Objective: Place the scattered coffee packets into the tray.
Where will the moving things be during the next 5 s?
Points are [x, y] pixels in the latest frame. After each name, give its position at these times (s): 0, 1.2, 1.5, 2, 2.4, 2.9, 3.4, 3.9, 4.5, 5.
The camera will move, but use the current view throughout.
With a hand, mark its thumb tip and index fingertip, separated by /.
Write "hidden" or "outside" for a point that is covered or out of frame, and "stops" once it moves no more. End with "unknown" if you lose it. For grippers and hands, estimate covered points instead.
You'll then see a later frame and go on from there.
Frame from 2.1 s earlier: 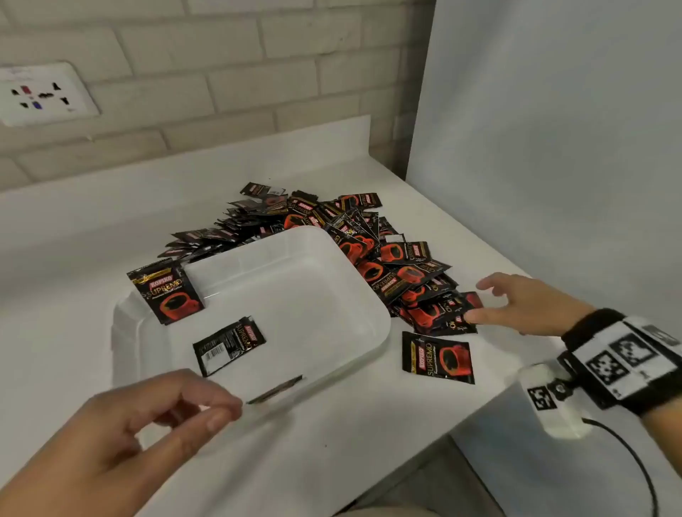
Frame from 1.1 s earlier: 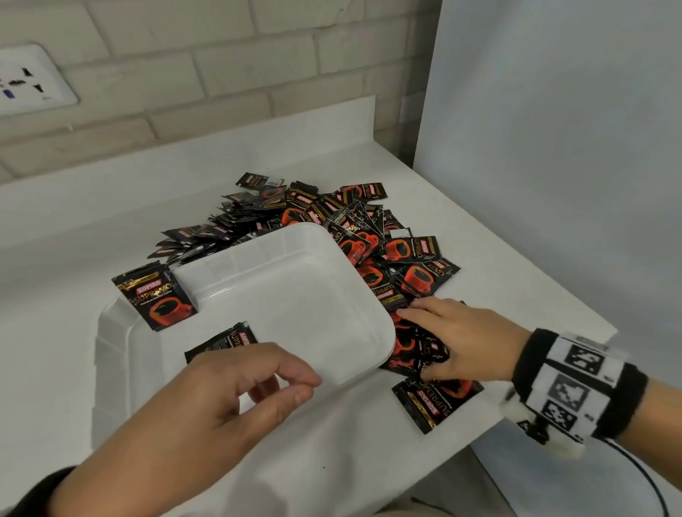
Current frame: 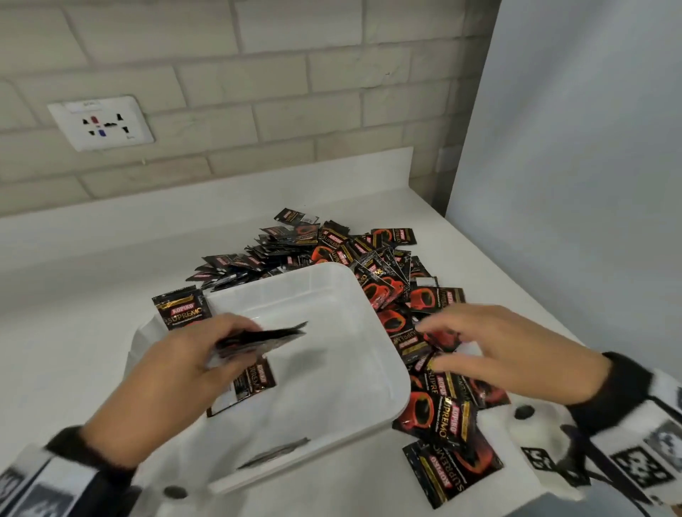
black and red coffee packet: [453, 467] [453, 467] [453, 467] [453, 467] [450, 448] [464, 299] [456, 290] [374, 286] hidden hidden
thin stack of coffee packets: [261, 341] [239, 401] [239, 401] [239, 401] [239, 401] [239, 401] [239, 401] hidden hidden hidden
bunch of coffee packets: [439, 410] [444, 373] [448, 330] [383, 293] [309, 297] [290, 312] [274, 315] [228, 399] [191, 415] [191, 415]
bunch of coffee packets: hidden hidden hidden hidden [450, 326] [450, 326] [439, 315] [375, 322] [291, 402] [248, 411]
left hand: [258, 363]/[274, 353] [344, 395]/[340, 349] [445, 355]/[437, 269] [389, 298]/[372, 272] [307, 298]/[298, 279] [290, 320]/[283, 292] [278, 323]/[268, 300] [218, 394]/[228, 365] [181, 384]/[187, 329] [145, 475]/[129, 376]
right hand: [422, 365]/[397, 323] [459, 391]/[438, 339] [465, 342]/[457, 318] [438, 311]/[439, 270] [441, 471]/[445, 426] [446, 298]/[454, 309] [446, 299]/[452, 271] [372, 298]/[363, 280] [314, 389]/[297, 349] [271, 387]/[261, 356]

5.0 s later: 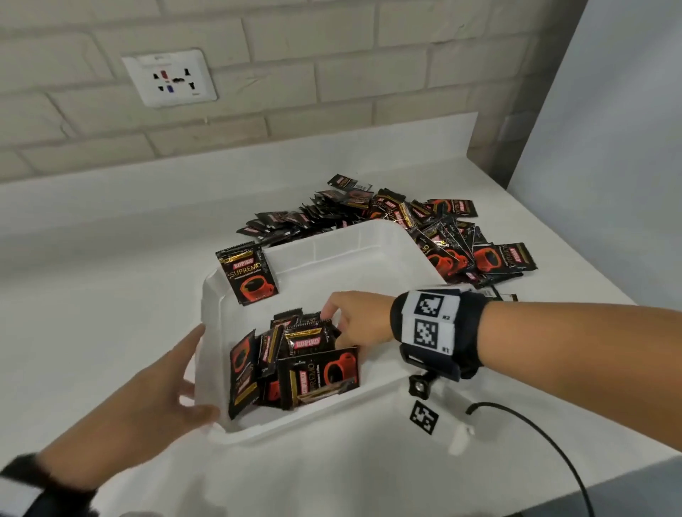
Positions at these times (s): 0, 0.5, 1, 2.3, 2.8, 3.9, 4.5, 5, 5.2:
bunch of coffee packets: [314, 365] [307, 374] [312, 383] stops
stack of coffee packets: hidden hidden hidden [391, 210] [295, 263] [263, 337] [287, 332] stops
stack of coffee packets: hidden hidden hidden hidden [500, 262] [451, 263] [496, 206] [390, 247] [373, 245]
left hand: [224, 410]/[211, 320] [195, 423]/[206, 335] [182, 419]/[198, 307] [387, 214]/[387, 208] [316, 275]/[294, 275] [268, 348]/[279, 277] [370, 280]/[365, 238] [408, 241]/[416, 250] [400, 226]/[395, 249]
right hand: [335, 345]/[322, 315] [313, 348]/[309, 322] [465, 217]/[467, 214] [391, 235]/[410, 182] [498, 273]/[485, 244] [462, 272]/[436, 251] [473, 205]/[468, 181] [380, 209]/[381, 218] [396, 191]/[382, 205]

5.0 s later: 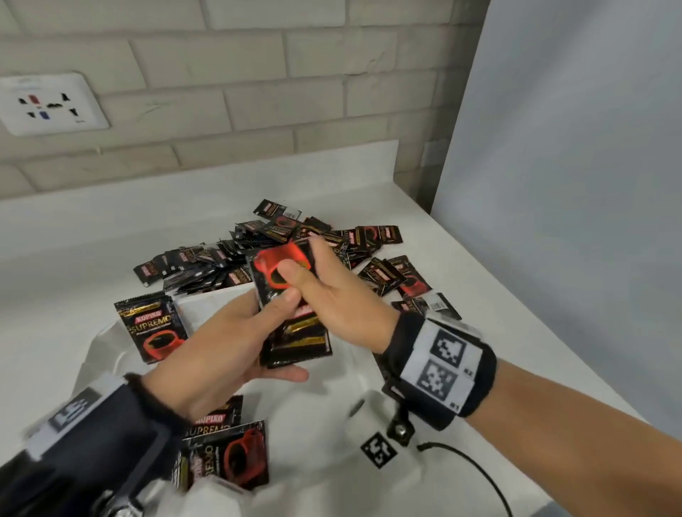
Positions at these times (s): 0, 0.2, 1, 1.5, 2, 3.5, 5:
stack of coffee packets: [290, 301] [262, 306] [213, 329] [179, 336] [122, 413] [113, 440] hidden
bunch of coffee packets: [394, 277] [394, 277] [378, 275] [397, 256] [412, 222] [205, 448] hidden
bunch of coffee packets: hidden hidden [393, 346] [393, 346] [393, 346] [393, 346] [422, 307]
left hand: [303, 297]/[321, 299] [286, 286]/[294, 303] [240, 303]/[250, 316] [207, 340]/[217, 322] [117, 416]/[118, 362] [117, 426]/[95, 357] [378, 317]/[351, 280]
right hand: [277, 259]/[284, 265] [294, 237]/[286, 250] [375, 293]/[397, 263] [398, 274]/[408, 248] [414, 231]/[417, 218] [427, 291]/[410, 274] [419, 322]/[410, 283]

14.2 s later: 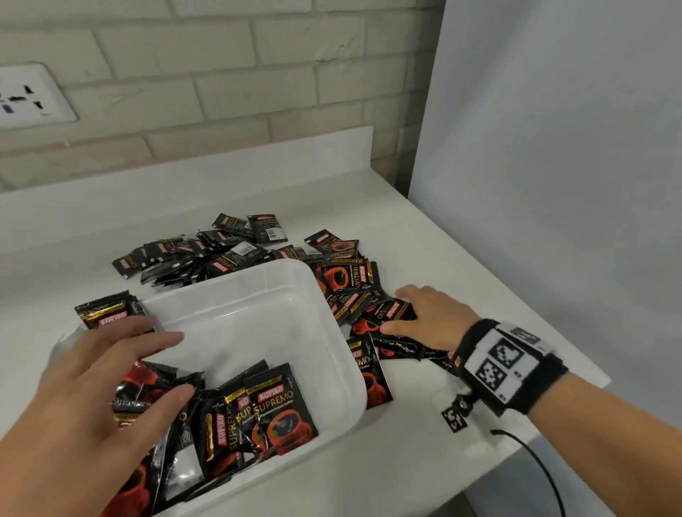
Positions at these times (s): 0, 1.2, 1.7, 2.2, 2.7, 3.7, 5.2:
stack of coffee packets: [386, 318] [300, 327] [207, 398] [126, 460] hidden hidden hidden
small bunch of coffee packets: hidden [448, 361] [460, 344] [441, 317] [406, 362] [441, 293] [135, 421]
black and red coffee packet: [370, 371] [370, 371] [370, 371] [370, 371] [370, 371] [387, 316] hidden
left hand: [193, 408]/[186, 339] [307, 324]/[303, 294] unknown
right hand: [377, 323]/[392, 290] [330, 332]/[315, 278] [457, 363]/[442, 332] [437, 337]/[443, 334] [413, 386]/[414, 347] [419, 321]/[408, 299] [342, 329]/[346, 302]

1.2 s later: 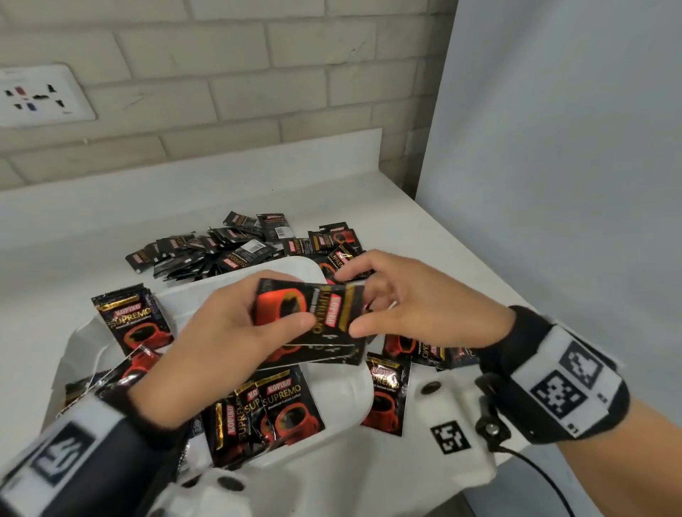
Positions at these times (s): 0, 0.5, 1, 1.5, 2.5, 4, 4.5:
stack of coffee packets: [311, 320] [220, 387] [140, 446] hidden hidden hidden hidden
small bunch of coffee packets: [456, 356] [466, 344] [448, 316] [412, 360] [449, 292] [152, 406] [70, 369]
black and red coffee packet: [385, 394] [385, 394] [385, 394] [385, 394] [398, 312] hidden hidden
bunch of coffee packets: hidden [361, 309] [361, 309] [361, 309] hidden [367, 312] [370, 276]
right hand: [340, 326]/[326, 274] [462, 363]/[447, 332] [443, 336]/[449, 333] [419, 385]/[421, 345] [426, 320]/[415, 298] [349, 327]/[353, 301] [368, 268]/[358, 251]

